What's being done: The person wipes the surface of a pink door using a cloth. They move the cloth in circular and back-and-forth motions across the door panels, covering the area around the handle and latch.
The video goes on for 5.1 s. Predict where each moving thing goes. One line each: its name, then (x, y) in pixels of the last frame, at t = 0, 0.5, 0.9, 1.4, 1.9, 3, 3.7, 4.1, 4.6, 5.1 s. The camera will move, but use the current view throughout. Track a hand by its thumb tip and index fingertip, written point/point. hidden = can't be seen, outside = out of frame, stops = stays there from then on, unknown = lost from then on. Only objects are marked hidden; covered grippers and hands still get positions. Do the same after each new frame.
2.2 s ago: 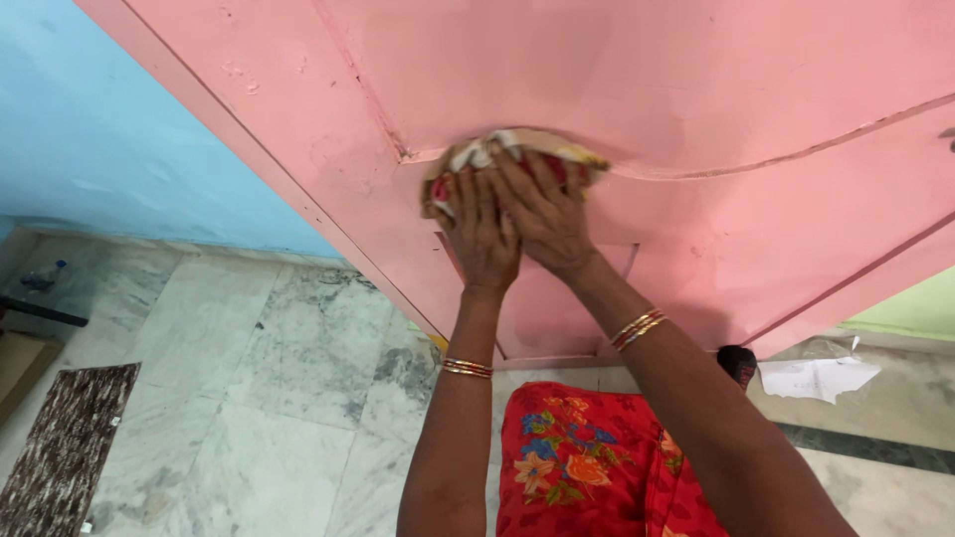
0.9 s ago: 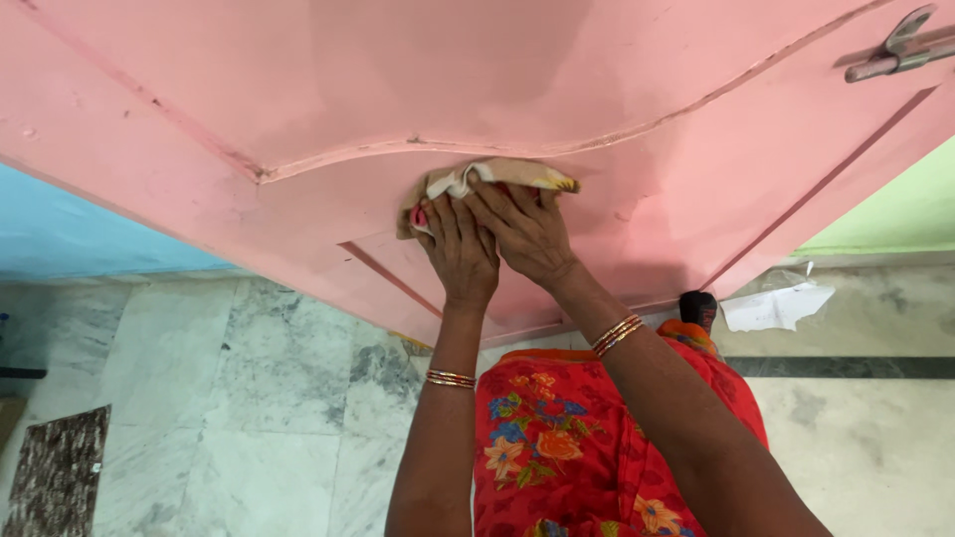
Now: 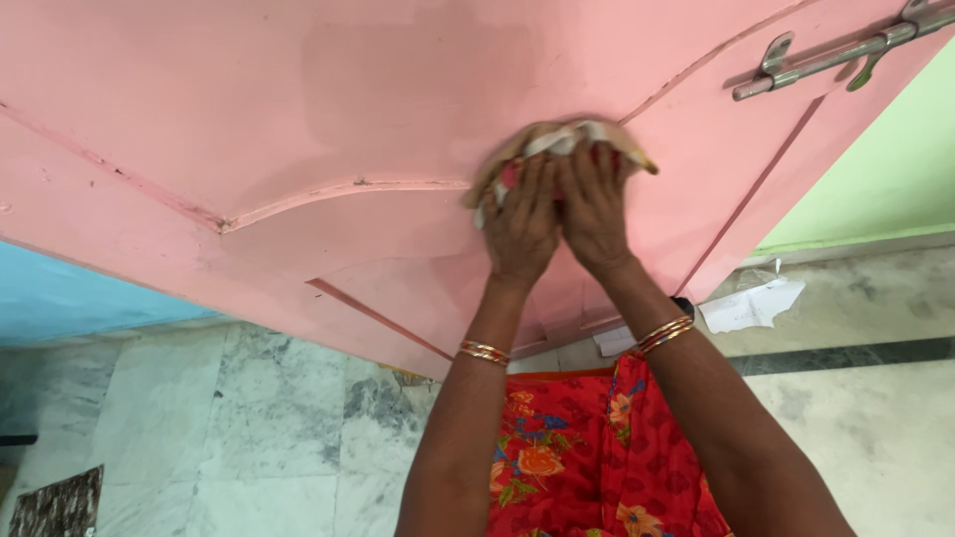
beige, white and red cleaning cloth: (557, 164) (548, 203) (652, 142) (582, 159) (677, 112) (660, 144) (691, 104) (595, 173) (680, 116) (570, 204)
left hand: (550, 198)/(547, 160) (545, 229)/(535, 201) (638, 174)/(656, 137) (567, 196)/(580, 159) (665, 151)/(697, 106) (654, 180)/(679, 139) (687, 148)/(716, 102) (583, 208)/(604, 172) (659, 160)/(694, 117) (557, 239)/(573, 207)
right hand: (560, 191)/(563, 152) (553, 226)/(549, 192) (650, 171)/(667, 131) (599, 193)/(599, 150) (679, 160)/(709, 105) (681, 173)/(694, 141) (697, 145)/(719, 103) (612, 201)/(613, 171) (689, 157)/(704, 111) (584, 223)/(582, 202)

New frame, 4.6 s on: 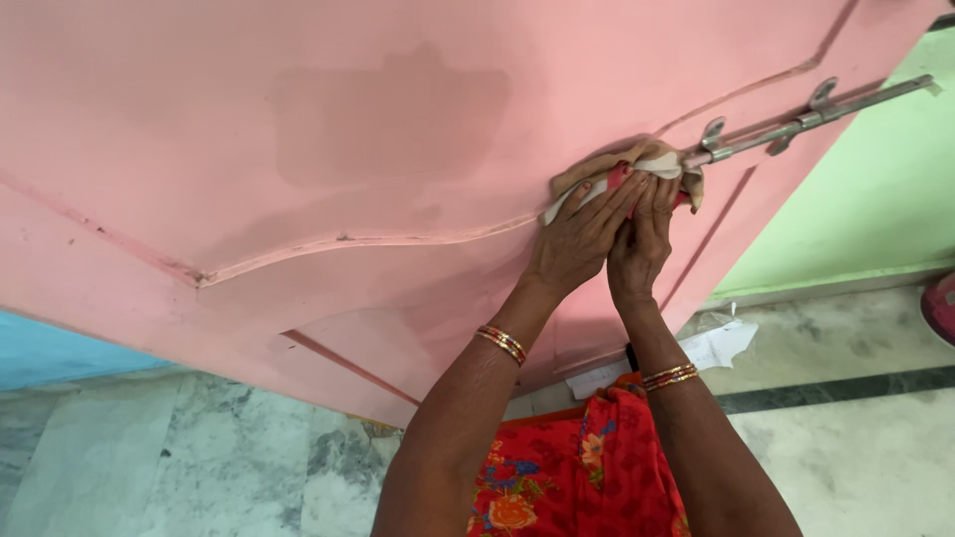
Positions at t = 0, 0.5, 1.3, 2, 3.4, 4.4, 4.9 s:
beige, white and red cleaning cloth: (627, 179) (526, 257) (490, 241) (468, 223) (393, 275) (299, 291) (230, 272)
left hand: (609, 219)/(639, 181) (514, 292)/(529, 261) (474, 273)/(494, 243) (464, 259)/(471, 228) (410, 299)/(379, 280) (349, 304)/(294, 299) (274, 294)/(209, 282)
right hand: (637, 217)/(649, 176) (540, 277)/(538, 256) (503, 266)/(501, 235) (480, 248)/(476, 221) (399, 305)/(368, 282) (297, 325)/(254, 309) (228, 310)/(182, 285)

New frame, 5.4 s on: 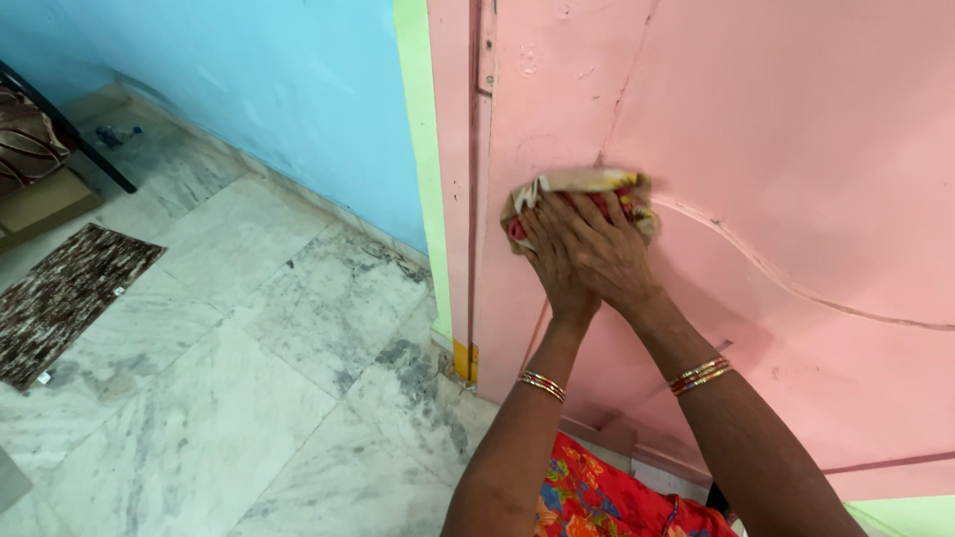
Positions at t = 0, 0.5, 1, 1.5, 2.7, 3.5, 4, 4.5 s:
beige, white and red cleaning cloth: (579, 209) (587, 182) (522, 191) (584, 159) (601, 57) (559, 125) (669, 169) (624, 141)
left hand: (602, 242)/(544, 212) (582, 221)/(550, 183) (552, 214)/(484, 192) (573, 200)/(553, 161) (590, 110)/(556, 54) (572, 165)/(516, 131) (652, 204)/(647, 162) (597, 177)/(602, 140)
right hand: (563, 243)/(544, 205) (572, 213)/(557, 170) (499, 230)/(486, 189) (583, 192)/(570, 149) (594, 83)/(578, 22) (553, 157)/(527, 112) (660, 200)/(665, 155) (618, 173)/(621, 126)

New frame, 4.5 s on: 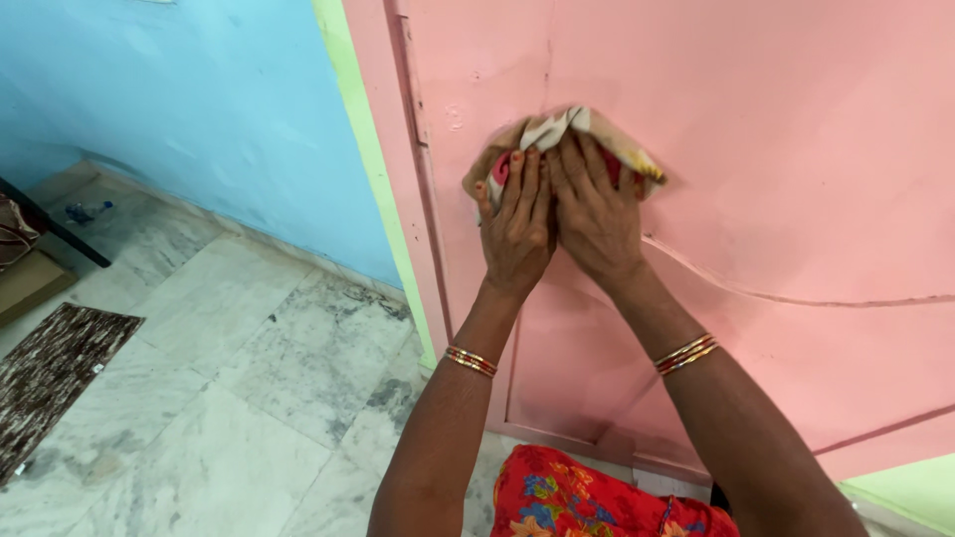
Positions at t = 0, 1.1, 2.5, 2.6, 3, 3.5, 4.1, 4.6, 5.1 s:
beige, white and red cleaning cloth: (561, 160) (622, 160) (652, 194) (649, 210) (710, 248) (769, 187) (715, 261) (867, 242) (794, 235)
left hand: (541, 197)/(539, 160) (599, 201)/(599, 154) (637, 233)/(638, 189) (636, 244)/(639, 201) (687, 282)/(710, 243) (736, 227)/(766, 181) (696, 296)/(712, 259) (837, 284)/(881, 243) (768, 271)/(788, 230)
right hand: (559, 192)/(553, 145) (608, 195)/(621, 140) (641, 228)/(657, 182) (642, 240)/(656, 194) (700, 276)/(723, 238) (755, 224)/(791, 173) (707, 285)/(731, 251) (857, 268)/(898, 233) (781, 262)/(809, 223)

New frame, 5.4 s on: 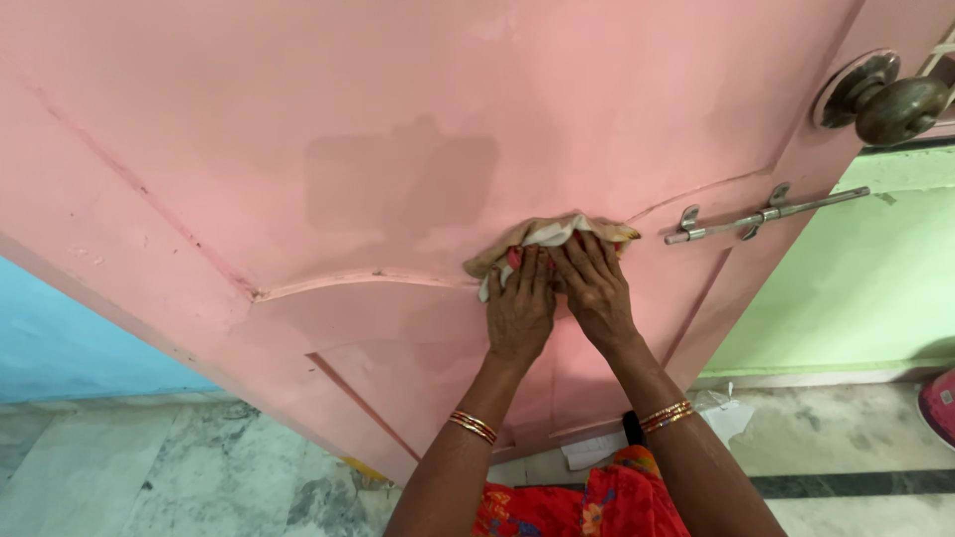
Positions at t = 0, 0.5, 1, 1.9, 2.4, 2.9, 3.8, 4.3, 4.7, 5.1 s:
beige, white and red cleaning cloth: (549, 252) (640, 176) (568, 195) (703, 125) (655, 192) (740, 182) (689, 191) (788, 89) (790, 20) (695, 141)
left hand: (552, 284)/(542, 250) (619, 221)/(639, 175) (575, 237)/(555, 194) (682, 187)/(698, 127) (652, 243)/(647, 196) (725, 233)/(746, 187) (659, 234)/(689, 189) (765, 149)/(805, 93) (755, 89)/(793, 15) (676, 200)/(697, 141)
right hand: (568, 271)/(555, 241) (638, 194)/(655, 158) (577, 221)/(570, 183) (700, 148)/(718, 105) (659, 223)/(660, 178) (751, 207)/(770, 164) (700, 210)/(705, 176) (798, 133)/(834, 77) (794, 57)/outside (701, 170)/(718, 117)

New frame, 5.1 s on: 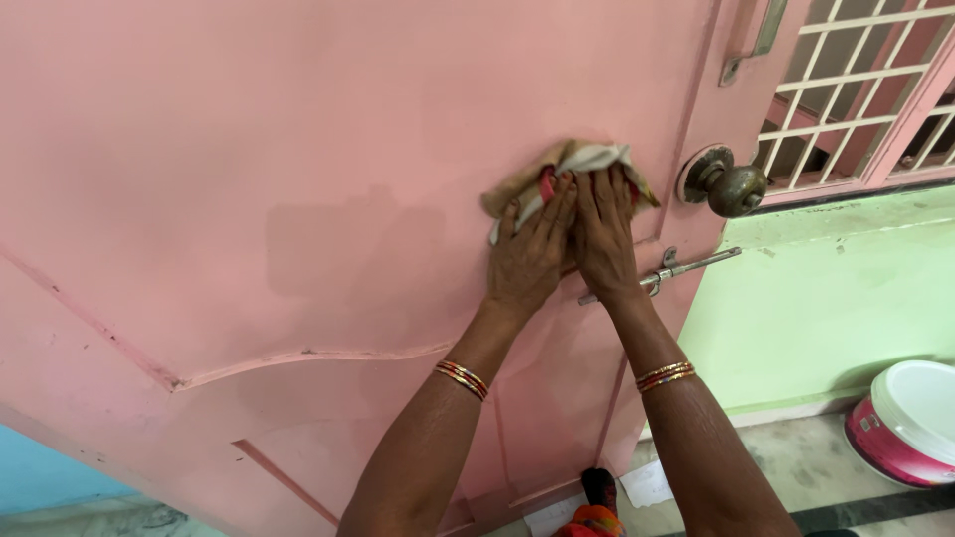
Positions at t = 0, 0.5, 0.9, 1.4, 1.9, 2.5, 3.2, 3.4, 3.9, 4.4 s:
beige, white and red cleaning cloth: (570, 188) (627, 115) (662, 16) (564, 129) (529, 169) (549, 59) (485, 208) (474, 121) (533, 97) (493, 206)
left hand: (565, 240)/(570, 188) (610, 169)/(636, 117) (651, 69)/outside (556, 179)/(565, 127) (527, 217)/(526, 170) (548, 112)/(545, 47) (485, 249)/(481, 202) (471, 168)/(462, 114) (529, 144)/(529, 87) (480, 245)/(490, 200)
right hand: (580, 212)/(583, 167) (634, 141)/(658, 91) (677, 46)/outside (581, 155)/(584, 102) (546, 200)/(539, 148) (569, 101)/(564, 27) (495, 234)/(488, 182) (482, 158)/(474, 87) (545, 130)/(548, 65) (506, 235)/(503, 187)

